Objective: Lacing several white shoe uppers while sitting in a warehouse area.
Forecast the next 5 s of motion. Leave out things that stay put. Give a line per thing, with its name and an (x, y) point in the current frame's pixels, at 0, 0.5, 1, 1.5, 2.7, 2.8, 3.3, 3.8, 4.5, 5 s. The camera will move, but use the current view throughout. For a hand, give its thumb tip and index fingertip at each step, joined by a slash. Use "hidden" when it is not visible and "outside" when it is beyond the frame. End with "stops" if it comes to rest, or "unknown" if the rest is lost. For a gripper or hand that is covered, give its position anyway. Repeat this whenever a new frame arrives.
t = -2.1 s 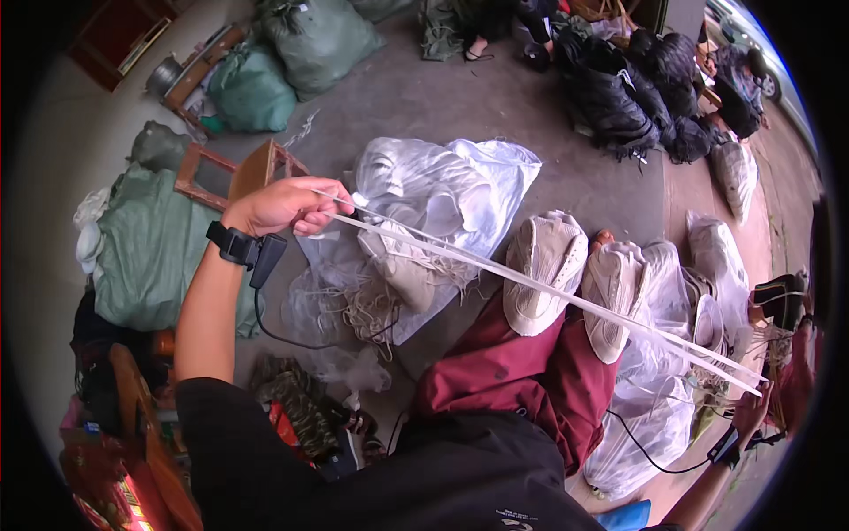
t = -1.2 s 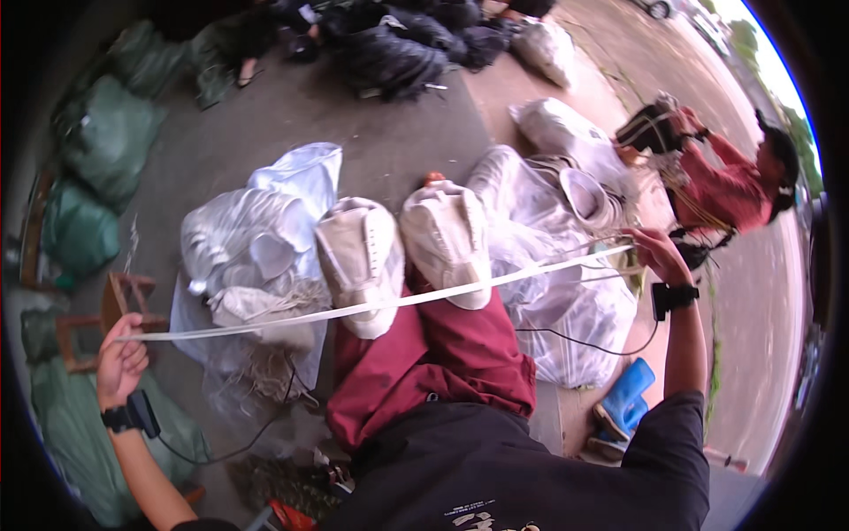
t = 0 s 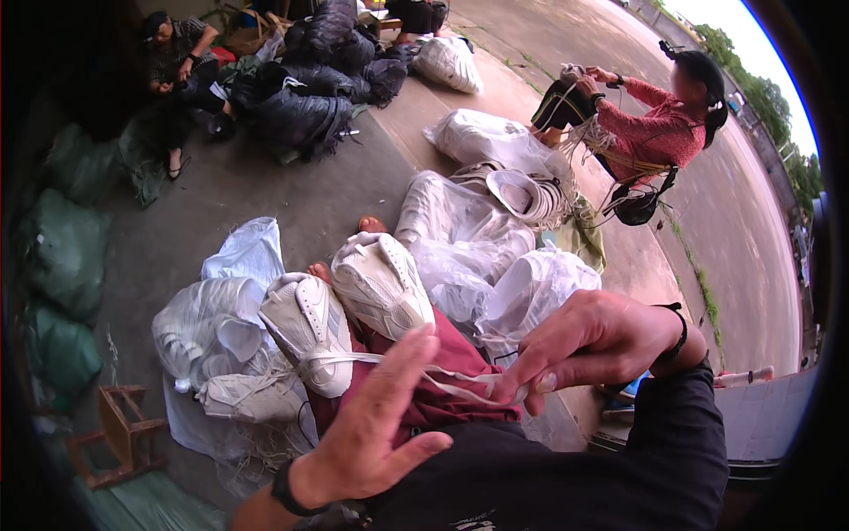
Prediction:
white flat shoelace: (444, 376) (437, 307) (409, 250) (457, 319) (586, 206) (603, 176) (586, 228) (452, 387) (448, 395) (447, 395)
white flat shoelace: (444, 385) (436, 309) (408, 262) (457, 323) (586, 206) (603, 176) (586, 228) (458, 407) stops
left hand: (454, 438)/(436, 341) (301, 379)/(307, 393) (229, 318)/(247, 338) (410, 341)/(421, 362) (561, 264)/(550, 279) (592, 239)/(574, 239) (320, 371)/(333, 397) (275, 487)/(283, 496) (307, 479)/(313, 493) (314, 482)/(319, 491)
right hand: (548, 388)/(502, 391) (551, 240)/(532, 238) (531, 210)/(524, 219) (506, 305)/(458, 236) (659, 231)/(636, 244) (687, 192)/(645, 239) (714, 110)/(704, 105) (600, 260)/(589, 272) (552, 321)/(547, 326) (548, 319)/(543, 324)

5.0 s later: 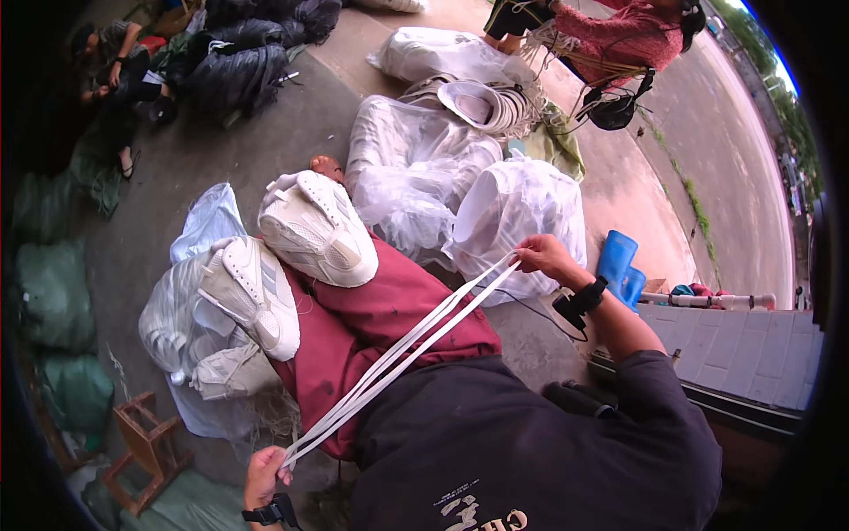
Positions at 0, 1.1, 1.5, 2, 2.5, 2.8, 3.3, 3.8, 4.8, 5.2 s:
white flat shoelace: (405, 345) (376, 383) (380, 379) (415, 351) (382, 378) (359, 381) (337, 376) (325, 384) (313, 379) (324, 372)
white flat shoelace: (414, 354) (422, 364) (416, 369) (412, 372) (414, 371) (412, 372) (409, 375) stops
left hand: (284, 449)/(292, 457) (281, 440)/(293, 444) (270, 425)/(281, 423) (280, 429)/(278, 412) (294, 422)/(291, 415) (263, 427)/(270, 431) (241, 431)/(247, 425) (227, 434)/(234, 427) (209, 432)/(216, 428) (215, 431)/(221, 428)
right hand: (521, 246)/(518, 253) (534, 238)/(527, 240) (535, 237)/(526, 236) (534, 236)/(523, 234) (528, 242)/(518, 239) (534, 233)/(523, 229) (529, 226)/(517, 222) (525, 231)/(520, 237) (541, 209)/(537, 210) (554, 203)/(542, 205)

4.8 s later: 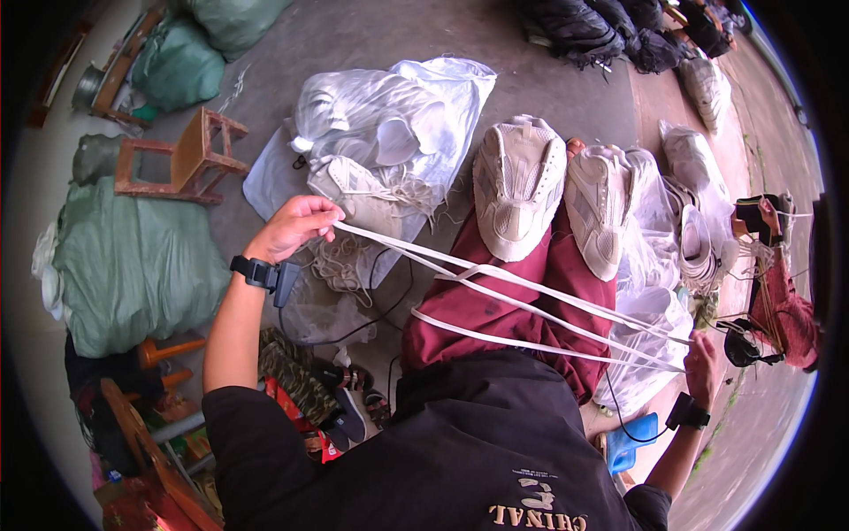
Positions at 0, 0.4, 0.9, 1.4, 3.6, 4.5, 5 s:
white flat shoelace: (517, 280) (521, 283) (540, 286) (565, 305) (768, 376) (656, 294) (644, 259)
white flat shoelace: (511, 342) (507, 339) (525, 331) (557, 328) (557, 320) stops
left hand: (340, 211)/(346, 215) (342, 216)/(347, 220) (353, 221)/(355, 225) (355, 247)/(360, 247) (370, 255)/(372, 247) (664, 318)/(676, 324) (566, 83)/(633, 136)
right hand: (702, 334)/(698, 332) (703, 338)/(695, 333) (680, 343)/(676, 335) (695, 346)/(690, 341) unknown

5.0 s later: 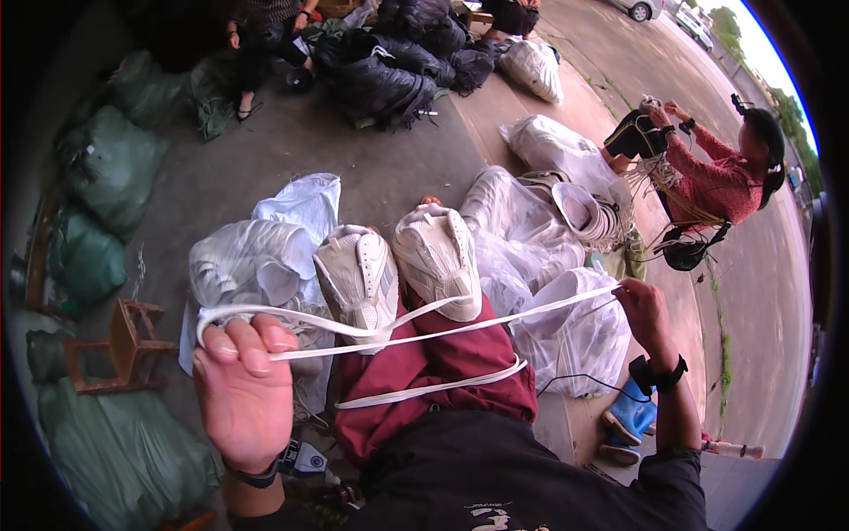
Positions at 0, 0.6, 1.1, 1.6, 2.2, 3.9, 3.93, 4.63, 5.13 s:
white flat shoelace: (424, 337) (418, 322) (428, 376) (425, 388) (407, 339) (365, 354) (364, 354) (345, 353) (341, 350)
left hand: (198, 350)/(234, 355) (164, 318)/(171, 305) (160, 359)/(157, 348) (169, 363)/(167, 352) (399, 318)/(434, 325) (365, 373)/(401, 374) (364, 373)/(399, 372) (352, 364)/(372, 363) (345, 359)/(364, 360)
right hand: (622, 291)/(623, 292) (686, 261)/(681, 253) (699, 281)/(698, 280) (695, 272)/(689, 266) (484, 317)/(459, 321) (381, 314)/(366, 327) (379, 317)/(364, 329) (355, 345)/(351, 343) (355, 347)/(348, 338)

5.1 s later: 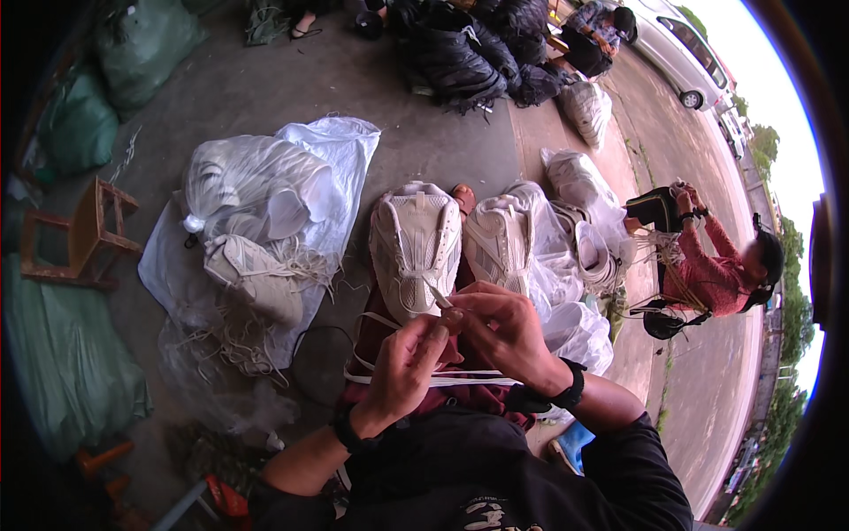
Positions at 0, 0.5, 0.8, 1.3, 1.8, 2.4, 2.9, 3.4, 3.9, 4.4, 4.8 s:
white flat shoelace: (440, 312) (437, 318) (442, 332) (450, 338) (439, 313) (462, 347) (469, 356) (456, 367) (440, 368) stops
left hand: (450, 325)/(461, 329) (439, 316)/(458, 311) (443, 317)/(456, 298) (443, 322)/(457, 301) (282, 277)/(298, 241) (43, 285)/(50, 265) (42, 271)/(48, 256) (335, 221)/(350, 220) (417, 255)/(396, 254) (427, 256)/(403, 255) (429, 258)/(405, 257)
right hand: (464, 313)/(453, 300) (461, 324)/(456, 324) (465, 317)/(447, 317) (452, 330)/(436, 328) (564, 249)/(547, 257) (726, 290)/(721, 277) (731, 282)/(727, 271) (557, 233)/(541, 242) (451, 266)/(459, 272) stops

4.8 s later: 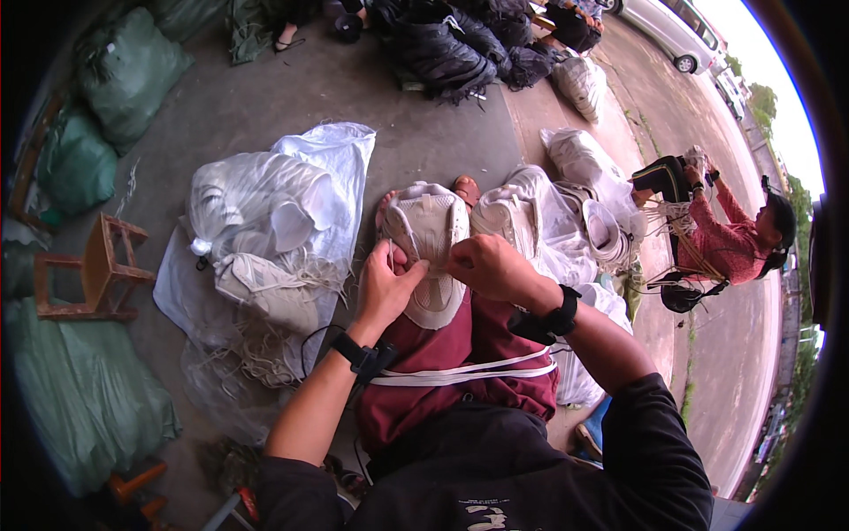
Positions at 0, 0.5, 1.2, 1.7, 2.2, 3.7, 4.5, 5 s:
white flat shoelace: (448, 372) (449, 367) (452, 366) (451, 371) (451, 374) (465, 364) (473, 365) (477, 365)
white shoe upper: (426, 251) (424, 246) (425, 247) (430, 249) (419, 250) (429, 237) (437, 237) (443, 243)
left hand: (429, 260)/(405, 261) (428, 255)/(404, 256) (429, 256)/(406, 256) (447, 278)/(415, 263) (429, 282)/(418, 260) (417, 259)/(424, 250) (432, 256)/(429, 250) (432, 265)/(419, 263)
right hand: (457, 265)/(464, 266) (455, 259)/(462, 261) (448, 259)/(461, 264) (456, 276)/(462, 279) (460, 262)/(475, 214) (441, 252)/(476, 194) (453, 248)/(482, 197) (461, 253)/(487, 202)

